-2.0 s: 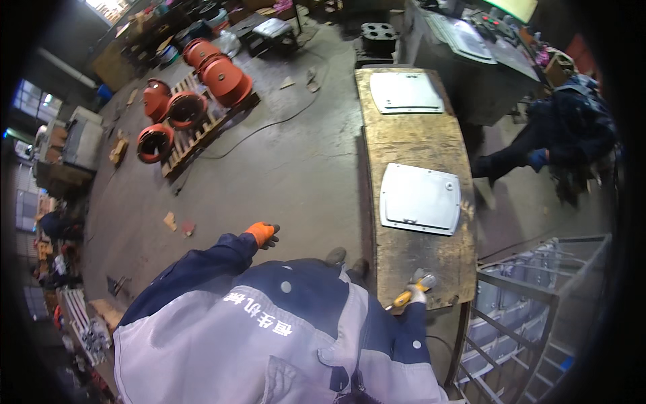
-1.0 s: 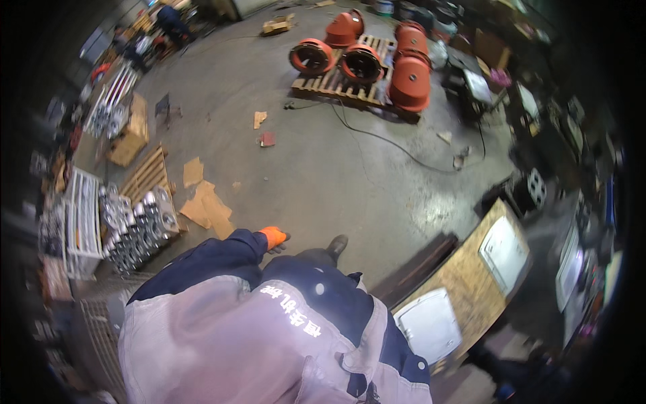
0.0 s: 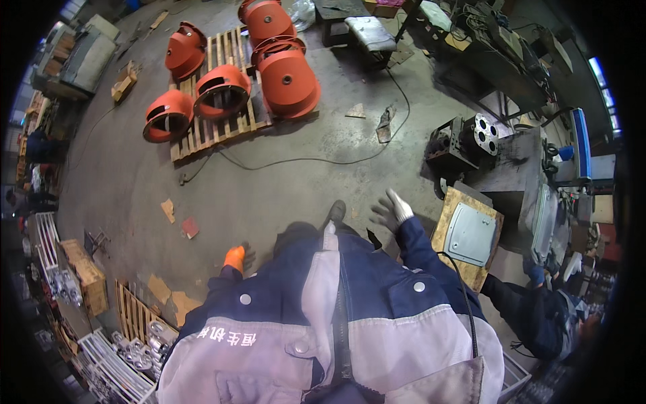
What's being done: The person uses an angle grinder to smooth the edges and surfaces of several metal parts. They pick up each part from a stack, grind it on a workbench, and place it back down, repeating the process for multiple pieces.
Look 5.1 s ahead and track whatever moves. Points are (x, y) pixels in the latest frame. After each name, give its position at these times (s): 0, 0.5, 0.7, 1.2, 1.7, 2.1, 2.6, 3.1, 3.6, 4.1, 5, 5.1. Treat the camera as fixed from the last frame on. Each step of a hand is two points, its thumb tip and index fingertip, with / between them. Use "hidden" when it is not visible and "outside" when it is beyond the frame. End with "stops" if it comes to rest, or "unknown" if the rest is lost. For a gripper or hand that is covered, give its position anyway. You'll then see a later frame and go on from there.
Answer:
wooden stool with white cushion: (370, 36) (370, 36) (370, 36) (370, 36) (372, 37) (369, 40) (363, 50) (375, 57) (290, 132) (211, 221) (267, 317) (274, 327)
left hand: (250, 235)/(253, 237) (323, 76)/(334, 80) (331, 80)/(331, 87) (336, 84)/(343, 90) (343, 122)/(352, 131) (343, 129)/(350, 137) (340, 131)/(347, 139) (342, 185)/(349, 182) (353, 248)/(354, 239) (344, 278)/(342, 272) (328, 325)/(328, 319) (335, 327)/(333, 322)
right hand: (390, 190)/(386, 191) (335, 32)/(317, 47) (332, 39)/(319, 53) (371, 70)/(373, 80) (378, 48)/(378, 59) (379, 54)/(380, 57) (377, 50)/(380, 54) (359, 71)/(361, 73) (253, 146)/(252, 145) (212, 214)/(209, 210) (260, 325)/(254, 317) (266, 336)/(265, 327)

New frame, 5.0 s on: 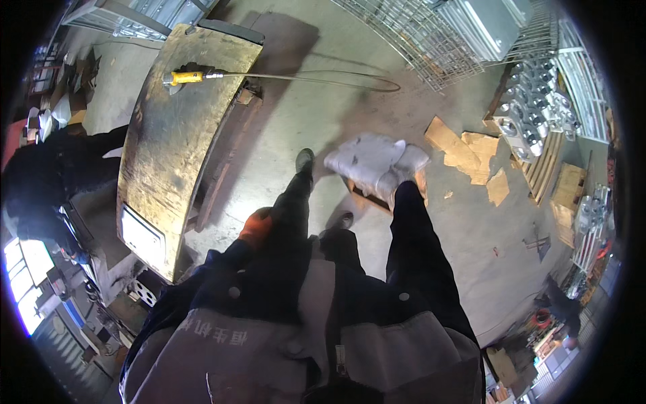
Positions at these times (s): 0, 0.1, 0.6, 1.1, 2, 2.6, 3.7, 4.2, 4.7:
wooden stool with white cushion: (376, 165) (372, 142) (354, 143) stops
left hand: (276, 214)/(277, 212) (267, 212)/(270, 210) (267, 218)/(272, 214) (263, 202)/(270, 205) (247, 165)/(254, 172) (250, 136)/(253, 141) outside outside outside
right hand: (388, 165)/(393, 169) (385, 143)/(385, 148) (367, 187)/(365, 189) (402, 215)/(400, 212) (400, 178)/(401, 173) (443, 60)/(432, 64) outside outside outside

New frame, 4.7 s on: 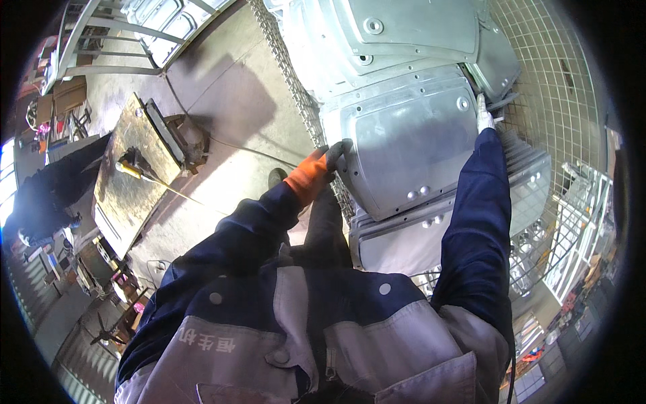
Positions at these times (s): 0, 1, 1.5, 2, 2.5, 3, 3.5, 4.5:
stack of silver metal plates: (402, 143) (395, 143) (354, 133) (192, 141) (179, 139) (160, 158) (155, 163) (155, 163)
left hand: (337, 155)/(343, 149) (327, 153)/(338, 157) (256, 160)/(278, 153) (164, 173)/(178, 167) (161, 175)/(172, 169) (152, 194)/(155, 192) (155, 206)/(163, 203) (233, 249)/(237, 249)
right hand: (480, 94)/(482, 107) (469, 97)/(479, 111) (462, 81)/(468, 76) (187, 68)/(221, 57) (171, 86)/(194, 78) (154, 107)/(173, 96) (166, 111)/(179, 92) (250, 201)/(259, 192)

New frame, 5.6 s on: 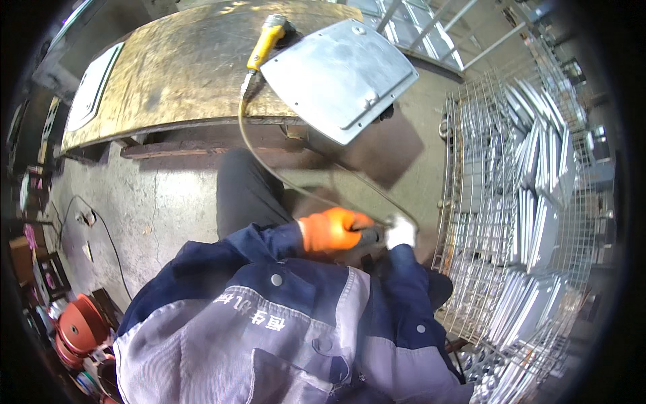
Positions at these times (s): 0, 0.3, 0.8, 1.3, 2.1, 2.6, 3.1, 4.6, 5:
yellow angle grinder: (266, 42) (266, 42) (266, 42) (277, 50) (425, 38) (449, 237) (448, 225) (341, 139) (334, 138)
silver metal cover plate: hidden hidden hidden hidden hidden (339, 70) (329, 53) (293, 86) (295, 88)
air hose: (298, 189) (315, 208) (246, 199) (228, 164) (408, 221) hidden hidden hidden hidden
left hand: (361, 240)/(367, 229) (242, 119)/(247, 106) (241, 152)/(251, 149) (237, 152)/(244, 146) (238, 134)/(254, 129) (305, 98)/(313, 107) (264, 55)/(274, 60) (225, 95)/(235, 103) (223, 94)/(235, 103)
right hand: (386, 226)/(389, 220) (432, 244)/(437, 219) (306, 65)/(305, 64) (263, 50)/(279, 49) (439, 34)/(412, 24) (461, 232)/(446, 211) (460, 218)/(437, 210) (334, 153)/(339, 146) (325, 151)/(330, 144)

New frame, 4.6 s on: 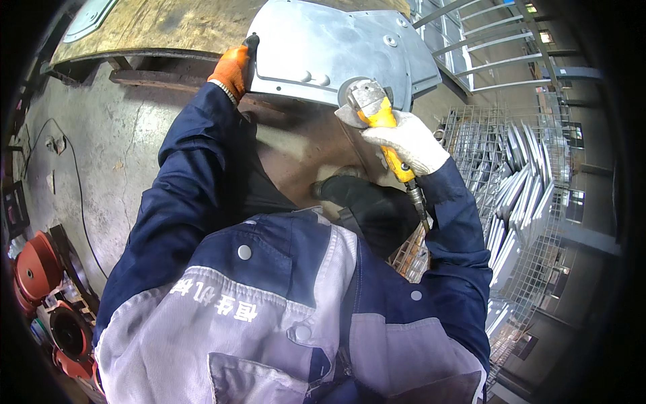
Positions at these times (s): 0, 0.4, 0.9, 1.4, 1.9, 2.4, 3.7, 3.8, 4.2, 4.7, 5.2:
yellow angle grinder: (382, 125) (373, 120) (406, 132) (433, 156) (302, 132) (320, 135) (456, 155) (455, 137) (446, 68) (437, 58) (439, 91)
silver metal cover plate: (328, 53) (330, 55) (327, 58) (327, 55) (332, 57) (333, 58) (326, 63) (325, 64) (323, 67) stops
air hose: hidden hidden hidden hidden hidden hidden (428, 259) (436, 251) (471, 180) (476, 164) (472, 196)
left hand: (254, 37)/(260, 49) (254, 37)/(261, 50) (246, 39)/(258, 46) (238, 41)/(252, 40) (254, 46)/(260, 47) (258, 53)/(263, 45) (245, 40)/(260, 47) (248, 47)/(259, 52) (238, 54)/(254, 63) stops
right hand: (367, 135)/(369, 129) (358, 130)/(359, 124) (390, 140)/(391, 134) (414, 157)/(414, 153) (286, 147)/(292, 137) (296, 146)/(307, 139) (447, 148)/(437, 144) (446, 130)/(434, 130) (439, 62)/(427, 68) (432, 52)/(421, 62) (435, 87)/(424, 96)

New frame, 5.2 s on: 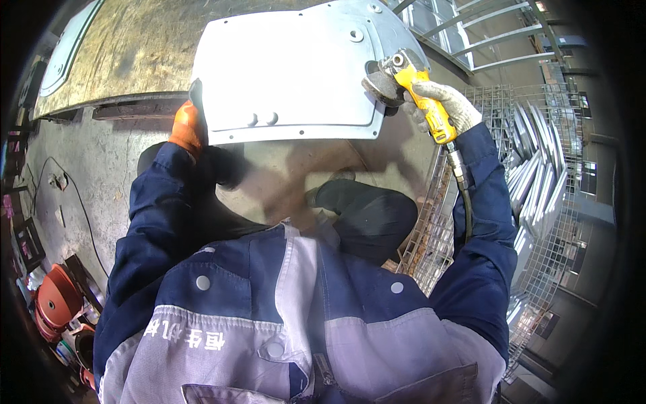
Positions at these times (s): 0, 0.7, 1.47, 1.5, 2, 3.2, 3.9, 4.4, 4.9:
yellow angle grinder: (419, 94) (403, 156) (232, 25) (231, 26) (216, 98) (238, 18) (294, 4) (396, 16) (477, 81)
silver metal cover plate: (290, 77) (290, 71) (271, 81) (271, 81) (280, 78) (289, 77) (293, 71) (301, 74) (298, 80)
air hose: (468, 214) (443, 285) (364, 93) (362, 92) (338, 172) (389, 103) (468, 129) (519, 183) (495, 245)
left hand: (197, 86)/(218, 88) (205, 78)/(226, 79) (201, 86)/(225, 97) (200, 86)/(224, 97) (202, 87)/(223, 94) (216, 92)/(231, 98) (211, 90)/(230, 99) (211, 91)/(229, 96) (212, 92)/(228, 101)
right hand: (417, 85)/(406, 96) (390, 159)/(390, 158) (211, 26)/(231, 35) (209, 28)/(230, 36) (197, 107)/(216, 100) (214, 30)/(242, 32) (269, 7)/(292, 20) (371, 12)/(388, 30) (471, 66)/(461, 78)

